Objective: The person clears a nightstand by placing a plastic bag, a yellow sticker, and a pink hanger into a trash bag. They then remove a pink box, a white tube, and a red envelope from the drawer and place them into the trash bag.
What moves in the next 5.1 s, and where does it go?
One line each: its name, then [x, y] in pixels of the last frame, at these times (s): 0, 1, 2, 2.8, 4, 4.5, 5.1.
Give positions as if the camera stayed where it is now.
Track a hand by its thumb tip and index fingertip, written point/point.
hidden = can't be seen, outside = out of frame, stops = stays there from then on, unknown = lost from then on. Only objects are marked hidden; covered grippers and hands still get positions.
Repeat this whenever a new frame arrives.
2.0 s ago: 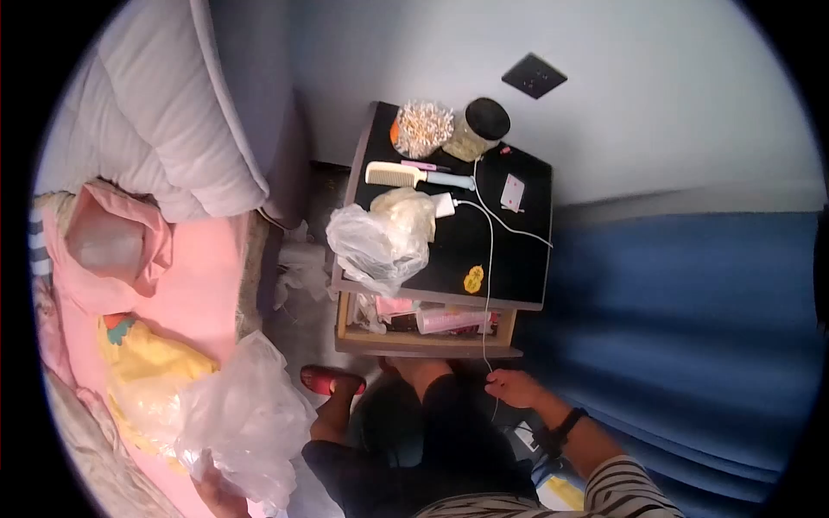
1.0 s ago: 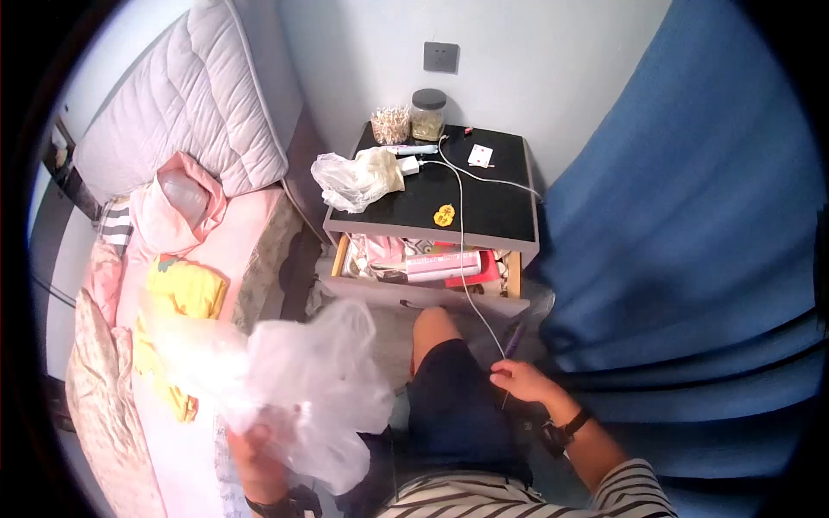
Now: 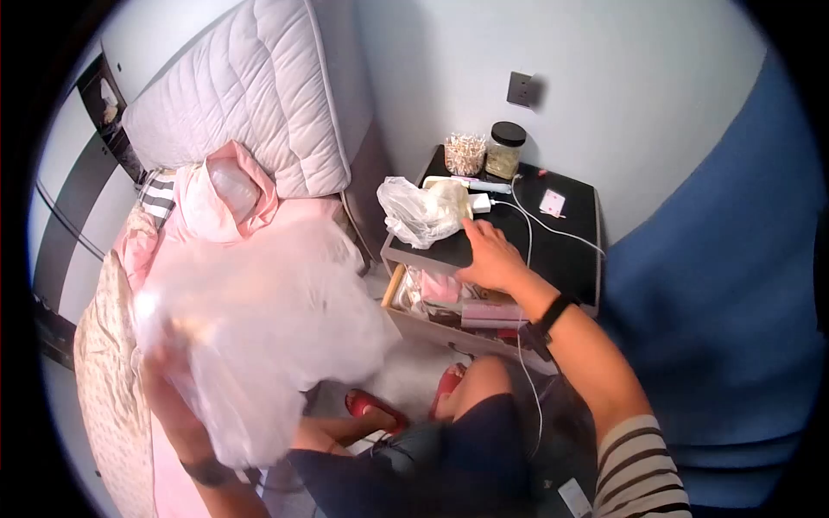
large translucent trash bag: [266, 337] [350, 392] [347, 384] [352, 380] stops
small crumpled plastic bag: [424, 210] [466, 161] [357, 393] stops
small green plastic piece: hidden [437, 203] [437, 203] [437, 203] [421, 259] [359, 386] hidden
yellow sticker: [511, 264] [511, 264] [511, 264] [511, 264] [511, 264] [511, 264] [534, 249]
left hand: [149, 350]/[169, 313] [281, 374]/[292, 378] [267, 367]/[288, 362] [286, 387]/[304, 379] stops
right hand: [461, 276]/[467, 220] [474, 154]/[476, 136] [374, 402]/[372, 390] [448, 313]/[450, 304] [412, 259]/[411, 251] [439, 292]/[442, 272] [537, 240]/[537, 243]

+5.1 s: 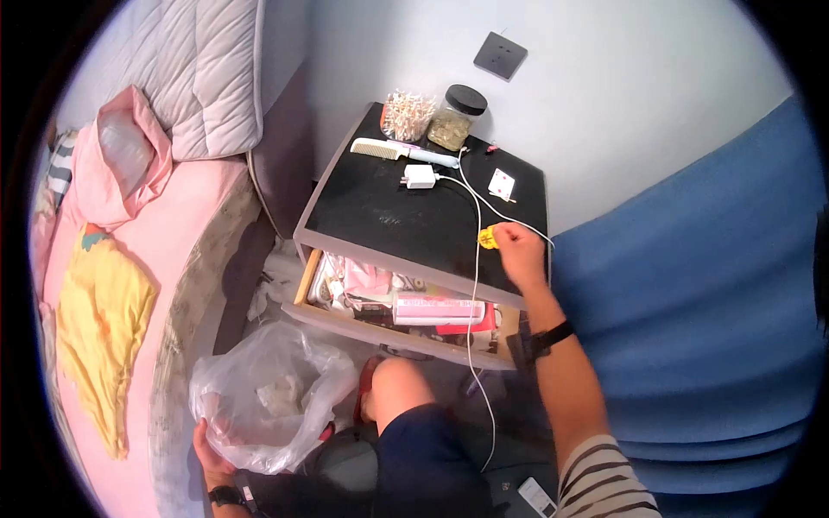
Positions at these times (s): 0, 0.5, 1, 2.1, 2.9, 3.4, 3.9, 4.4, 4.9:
large translucent trash bag: [269, 395] [274, 391] [281, 385] [275, 390] [270, 405] [261, 414] stops
yellow sticker: [487, 238] [481, 187] [476, 149] stops
playing card: [501, 184] [501, 184] [500, 183] [515, 202] [288, 401] stops
pink wire hanger: hidden hidden hidden hidden hidden [340, 283] [332, 289] [351, 285] [432, 291]
pink box: [438, 311] [438, 311] [438, 311] [438, 311] [438, 311] [434, 336] [461, 336] stops
nightstand drawer: [399, 339] [399, 339] [399, 339] [399, 339] [400, 343] [388, 360] stops
left hand: [199, 417]/[214, 405] [203, 417]/[216, 405] [201, 421]/[218, 410] [205, 415]/[216, 402] [201, 422]/[211, 405] [198, 431]/[208, 410] [197, 426]/[208, 407] [197, 424]/[209, 405] [194, 431]/[185, 412]
right hand: [497, 229]/[494, 232] [517, 197]/[521, 189] [496, 197]/[504, 175] [515, 204]/[517, 200] [418, 359]/[426, 346] [381, 349]/[390, 340] [338, 311]/[337, 293] [366, 279]/[356, 279] [507, 261]/[488, 265]

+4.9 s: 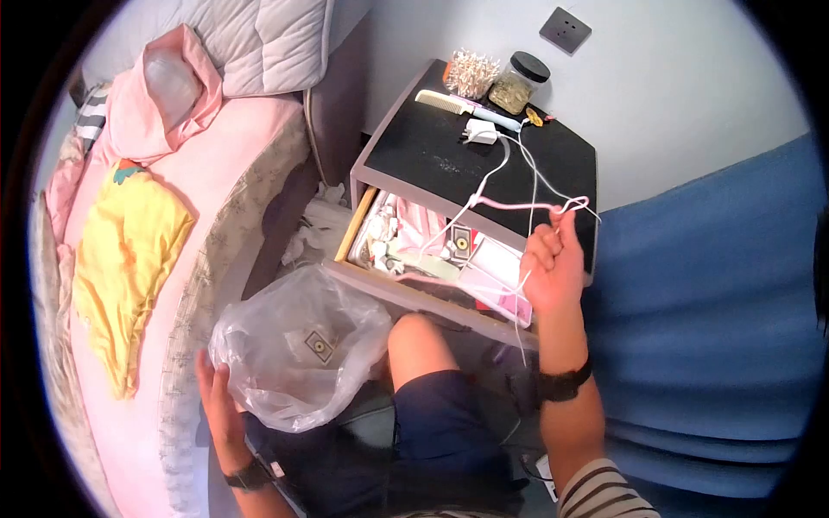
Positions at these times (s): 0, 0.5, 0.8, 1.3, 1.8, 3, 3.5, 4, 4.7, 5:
pink wire hanger: [499, 233] [384, 391] [406, 426] [470, 428] [489, 456] [453, 466] [411, 459] [401, 444] [415, 471] outside
left hand: [217, 367]/[208, 347] [337, 441]/[331, 425] [389, 477]/[368, 465] [400, 462]/[382, 452] [408, 481]/[398, 482] [366, 484]/[361, 485] [336, 473]/[320, 466] [373, 482]/[353, 467] [351, 498]/[309, 458] [376, 517]/[367, 502]
right hand: [572, 215]/[556, 214] [471, 319]/[433, 317] [481, 384]/[429, 389] [539, 362]/[506, 368] [568, 380]/[551, 412] [538, 390]/[588, 335] [492, 421]/[510, 407] [469, 386]/[481, 381] [497, 351]/[496, 356] [508, 426]/[488, 409]

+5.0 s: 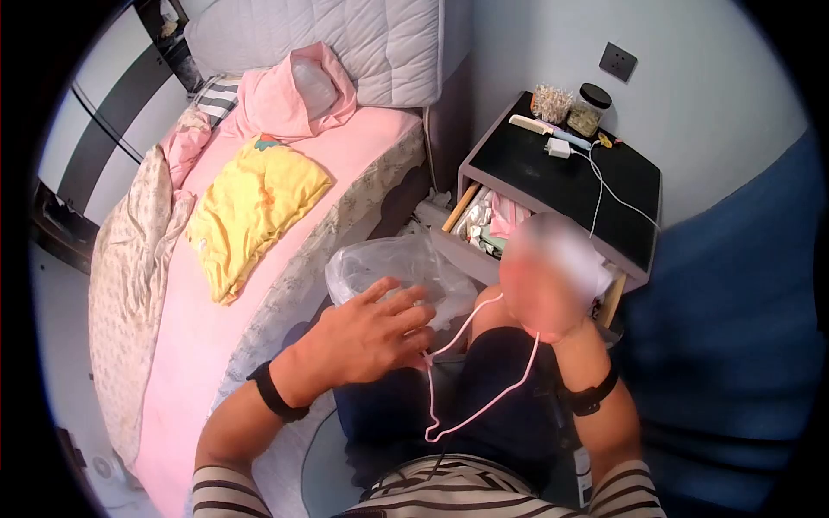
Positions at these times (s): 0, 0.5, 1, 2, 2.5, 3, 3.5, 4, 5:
pink wire hanger: [469, 363] [460, 368] [448, 380] [444, 308] [444, 315] [437, 314] [433, 288] [440, 308] [425, 302]
left hand: [426, 363]/[425, 338] [411, 375]/[390, 357] [412, 374]/[397, 364] [375, 324]/[379, 305] [402, 335]/[383, 291] [445, 370]/[405, 275] [444, 337]/[390, 259] [437, 372]/[396, 278] [434, 346]/[383, 289]
right hand: [529, 254]/[516, 236] [502, 269]/[487, 287] [502, 300]/[497, 311] [526, 287]/[517, 292] [514, 312]/[507, 291] [503, 298]/[497, 285] [522, 267]/[508, 244] [517, 329]/[535, 294] [504, 295]/[514, 252]

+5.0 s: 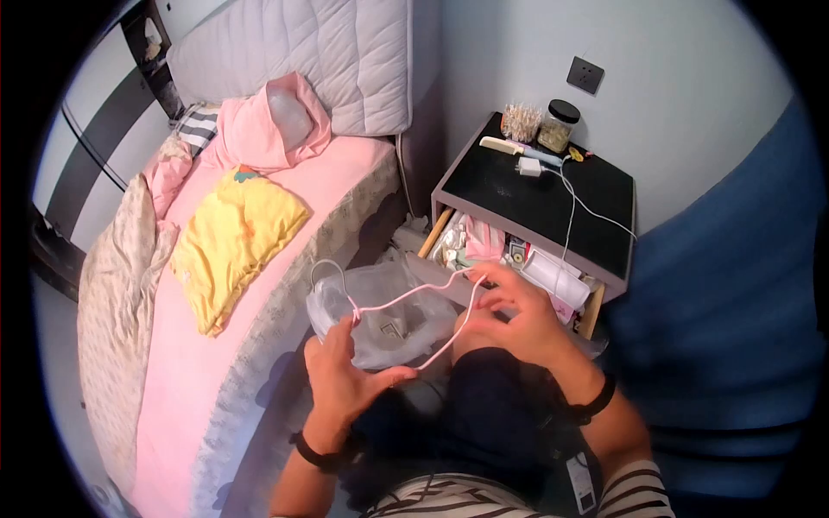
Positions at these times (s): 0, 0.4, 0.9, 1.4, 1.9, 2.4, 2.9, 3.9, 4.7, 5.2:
pink wire hanger: [399, 330] [420, 331] [398, 358] [386, 355] [379, 356] [379, 364] [385, 364] [392, 392] [397, 377] [406, 368]
left hand: [412, 371]/[360, 319] [393, 364]/[365, 330] [376, 329]/[397, 319] [359, 318]/[387, 328] [338, 322]/[378, 339] [341, 333]/[381, 357] [352, 339]/[384, 343] [345, 363]/[372, 382] [335, 344]/[368, 347] [363, 332]/[396, 340]
right hand: [474, 320]/[481, 278] [468, 276]/[446, 290] [411, 338]/[397, 325] [404, 344]/[401, 341] [396, 359]/[395, 364] [398, 382]/[394, 387] [416, 363]/[403, 380] [397, 418]/[407, 423] [426, 401]/[430, 409] [437, 388]/[441, 403]

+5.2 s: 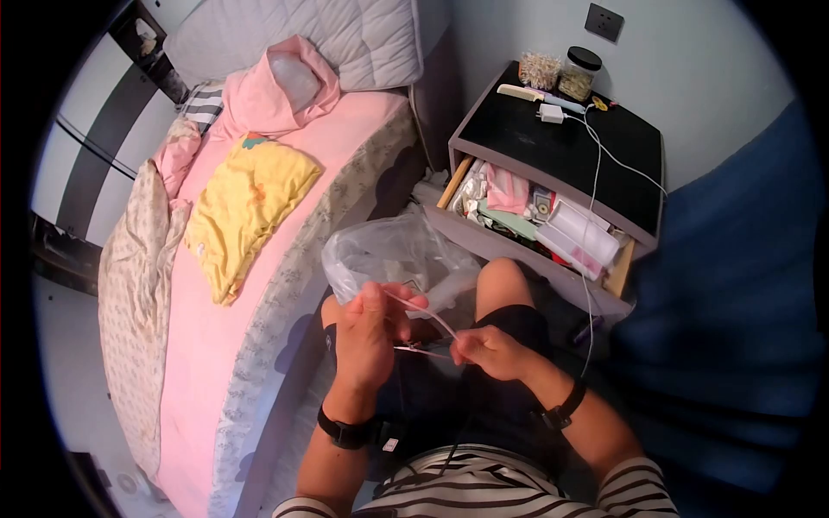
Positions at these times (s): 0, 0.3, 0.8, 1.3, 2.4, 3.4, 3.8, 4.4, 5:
pink wire hanger: [421, 324] [423, 326] [424, 320] [416, 319] [487, 291] [466, 291] [451, 283] [447, 295] [510, 204]
left hand: [369, 283]/[408, 292] [378, 290]/[414, 304] [384, 276]/[421, 287] [386, 273]/[410, 290] [445, 310]/[436, 279] [458, 327]/[446, 315] [438, 312]/[428, 304] [443, 331]/[443, 323] [411, 292]/[409, 265]
right hand: [456, 346]/[460, 363] [451, 332]/[454, 351] [444, 321]/[443, 343] [438, 300]/[457, 345] [501, 251]/[497, 288] [495, 292]/[486, 336] [499, 297]/[461, 337] [504, 329]/[486, 384] [581, 257]/[567, 265]

